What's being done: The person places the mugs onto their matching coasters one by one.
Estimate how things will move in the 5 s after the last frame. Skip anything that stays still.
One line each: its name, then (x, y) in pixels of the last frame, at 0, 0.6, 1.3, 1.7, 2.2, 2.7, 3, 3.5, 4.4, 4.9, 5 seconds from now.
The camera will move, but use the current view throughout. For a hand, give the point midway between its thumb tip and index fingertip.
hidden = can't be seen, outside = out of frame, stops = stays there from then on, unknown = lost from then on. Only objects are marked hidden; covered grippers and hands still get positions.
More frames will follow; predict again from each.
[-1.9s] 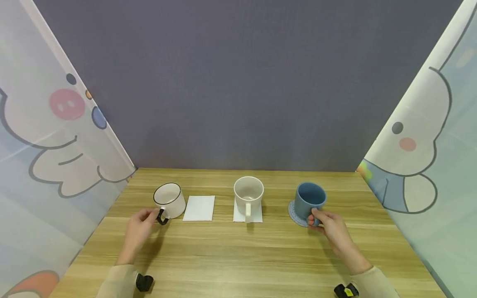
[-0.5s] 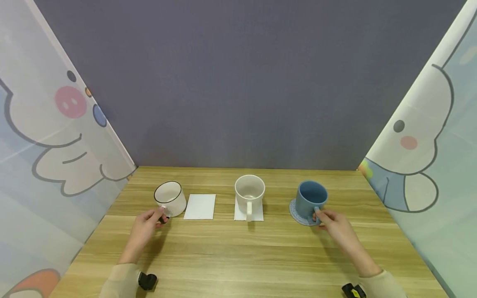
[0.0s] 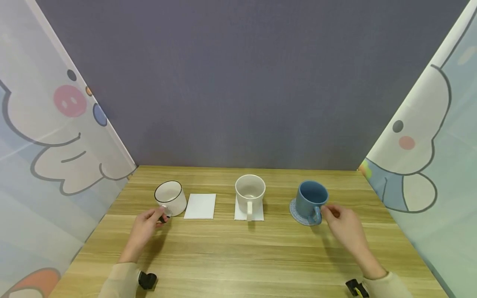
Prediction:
right hand: (326, 210) (311, 205) (294, 196) (280, 194) (263, 191) (249, 189) (240, 189) (226, 186) (209, 187) (203, 192) (203, 194)

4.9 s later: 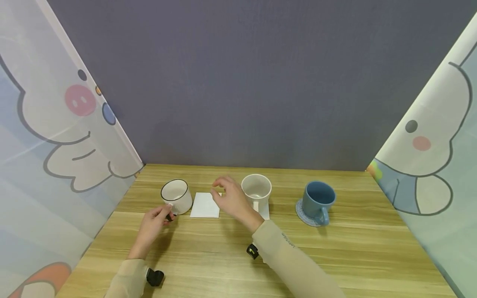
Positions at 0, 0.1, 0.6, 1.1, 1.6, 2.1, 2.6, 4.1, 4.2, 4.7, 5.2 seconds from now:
right hand: (209, 191) (209, 193) (209, 201) (211, 210) (213, 210) stops

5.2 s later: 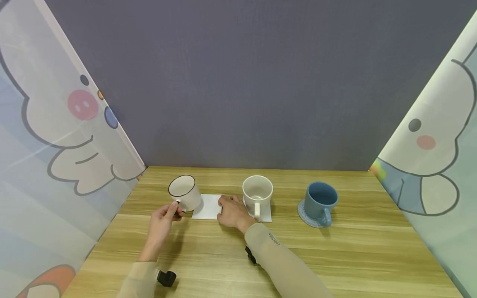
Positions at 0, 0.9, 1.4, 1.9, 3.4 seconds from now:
white mug with black rim and handle: (185, 194) (197, 194) (201, 195) stops
left hand: (174, 210) (187, 210) (191, 211) (195, 214) (196, 214)

